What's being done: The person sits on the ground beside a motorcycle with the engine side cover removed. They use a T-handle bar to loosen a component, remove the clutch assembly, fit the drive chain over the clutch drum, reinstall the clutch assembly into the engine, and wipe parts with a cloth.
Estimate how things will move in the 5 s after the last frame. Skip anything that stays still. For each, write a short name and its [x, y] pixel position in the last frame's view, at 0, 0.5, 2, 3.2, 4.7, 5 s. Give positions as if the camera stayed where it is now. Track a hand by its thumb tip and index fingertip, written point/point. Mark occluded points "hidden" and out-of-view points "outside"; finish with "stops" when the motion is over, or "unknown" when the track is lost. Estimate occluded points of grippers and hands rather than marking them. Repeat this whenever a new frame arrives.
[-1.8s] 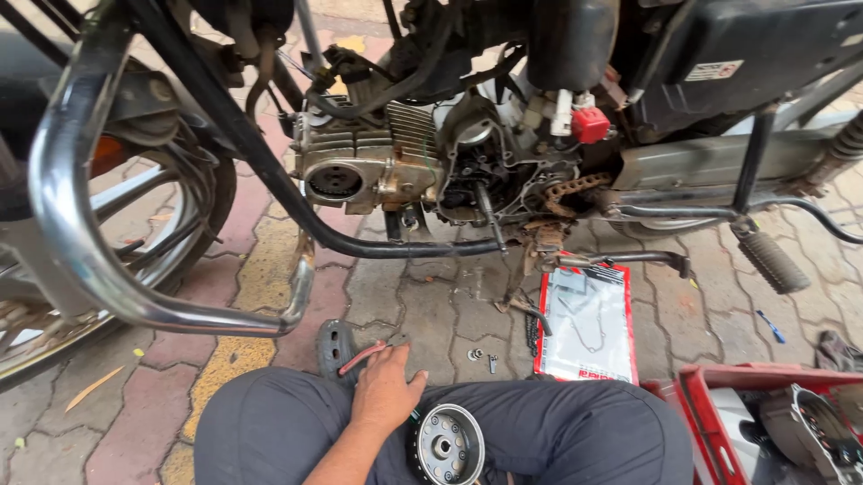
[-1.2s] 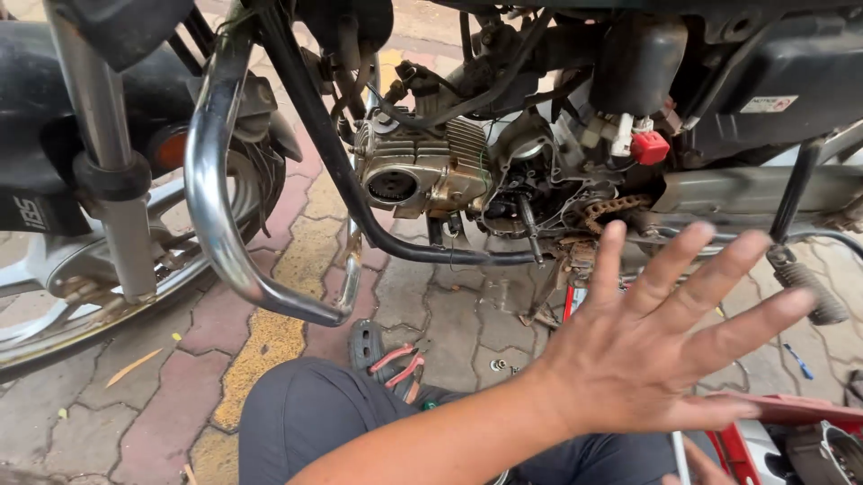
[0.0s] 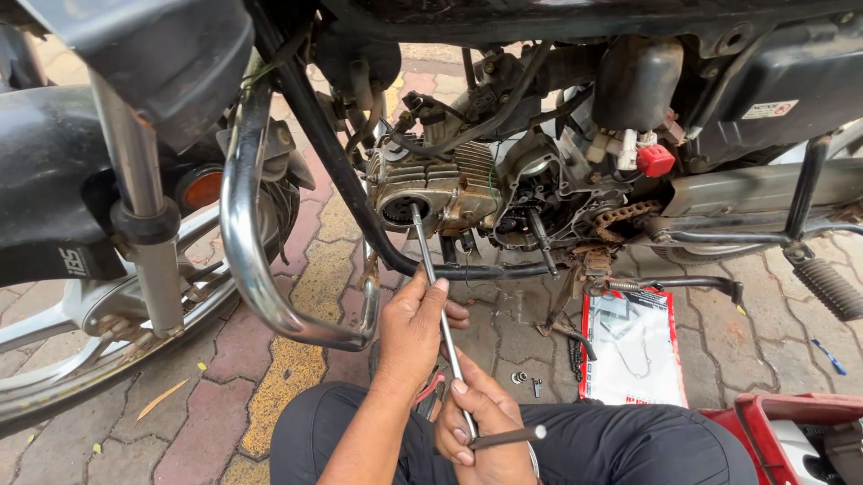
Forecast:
steel T-handle socket wrench: [444, 330] [438, 325] [425, 329] [433, 319] [426, 314] [427, 313]
left hand: [442, 283]/[450, 277] [441, 281]/[439, 259] [389, 410]/[425, 389] [456, 419]/[452, 423] [438, 413]/[430, 435] [440, 408]/[449, 419]
right hand: [459, 384]/[442, 350] [458, 406]/[446, 367] [429, 453]/[443, 374] [521, 380]/[480, 382] [473, 385]/[449, 423] [475, 388]/[452, 419]

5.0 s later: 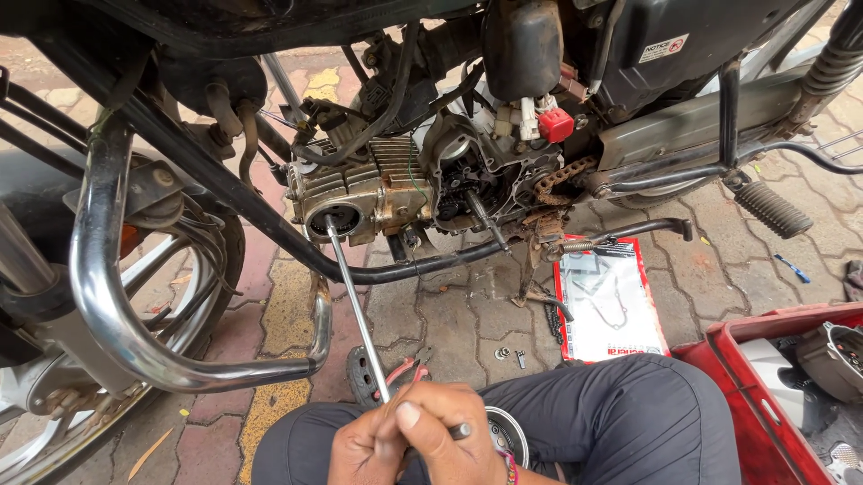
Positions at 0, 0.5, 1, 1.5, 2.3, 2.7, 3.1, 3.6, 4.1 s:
steel T-handle socket wrench: [364, 333] [361, 333] [359, 334] [359, 334] [399, 402] [500, 373] [593, 347] [543, 242] [527, 244]
left hand: [403, 423]/[417, 431] [400, 410]/[415, 406] [401, 411]/[407, 409] [398, 411]/[395, 419] [398, 438]/[389, 441] [416, 457]/[383, 480] [414, 378]/[421, 360] [445, 377]/[434, 372] [444, 383]/[430, 375]
right hand: [408, 409]/[396, 444] [431, 395]/[385, 378] [429, 413]/[379, 381] [429, 420]/[376, 380] [459, 466]/[422, 410] outside/[528, 474] [659, 421]/[638, 368] [605, 308]/[578, 247] [588, 299]/[564, 245]

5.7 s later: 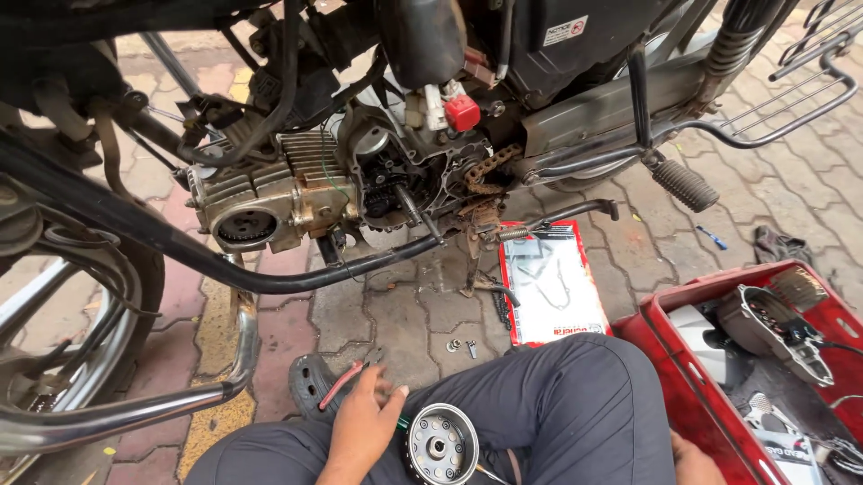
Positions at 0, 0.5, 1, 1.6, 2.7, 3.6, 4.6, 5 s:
red-handled pliers: [351, 377] hidden hidden hidden [363, 367] [368, 356] [370, 363] [358, 369]
left hand: [403, 389]/[383, 371] [395, 198]/[403, 211] [397, 207]/[406, 216] [406, 198]/[415, 215] [373, 387]/[359, 371] [379, 379]/[358, 351] [380, 372]/[367, 353] [388, 367]/[369, 352]

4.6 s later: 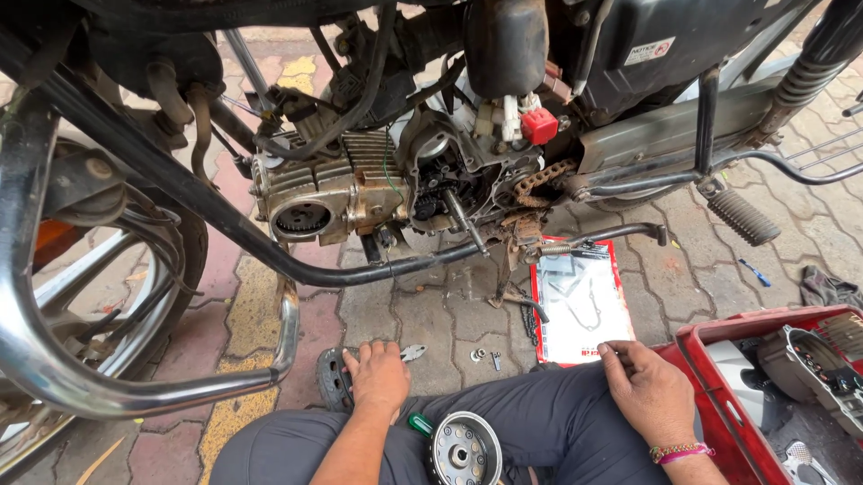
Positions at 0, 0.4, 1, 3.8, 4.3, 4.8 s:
red-handled pliers: [394, 358] [382, 363] [381, 372] stops
left hand: [403, 368]/[391, 348] [412, 364]/[394, 347] [466, 430]/[432, 427] [468, 422]/[438, 416] [465, 430]/[434, 423] [468, 426]/[433, 422]
right hand: [603, 351]/[612, 351] [600, 354]/[610, 353] [600, 353]/[610, 351] [713, 326]/[719, 296] [534, 364]/[542, 352] [531, 367]/[540, 355]

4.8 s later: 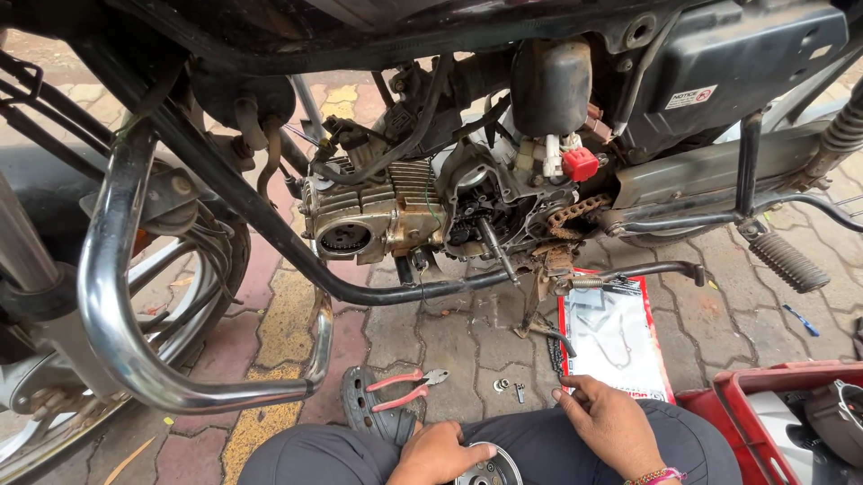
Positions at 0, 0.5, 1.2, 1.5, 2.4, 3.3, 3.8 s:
left hand: [491, 452]/[456, 444] [484, 430]/[455, 440] [472, 432]/[449, 431] [470, 433]/[448, 427] [473, 441]/[449, 434] [468, 438]/[446, 434] [467, 436]/[446, 432]

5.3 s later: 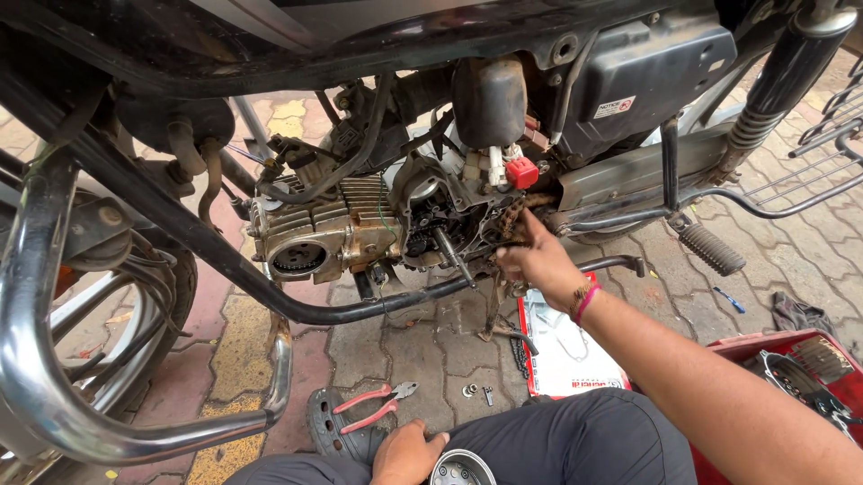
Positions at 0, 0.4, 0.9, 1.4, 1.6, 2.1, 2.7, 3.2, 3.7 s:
left hand: [442, 436]/[421, 435] [443, 438]/[422, 438] [439, 438]/[419, 438] [468, 355]/[456, 301] [447, 305]/[468, 260] [443, 358]/[440, 326] [355, 413]/[342, 403] [354, 418]/[341, 414] [355, 421]/[343, 413]
right hand: [498, 257]/[522, 212] [489, 259]/[523, 222] [510, 364]/[515, 345] [495, 390]/[493, 373] [496, 391]/[495, 375] [496, 397]/[494, 379] stops

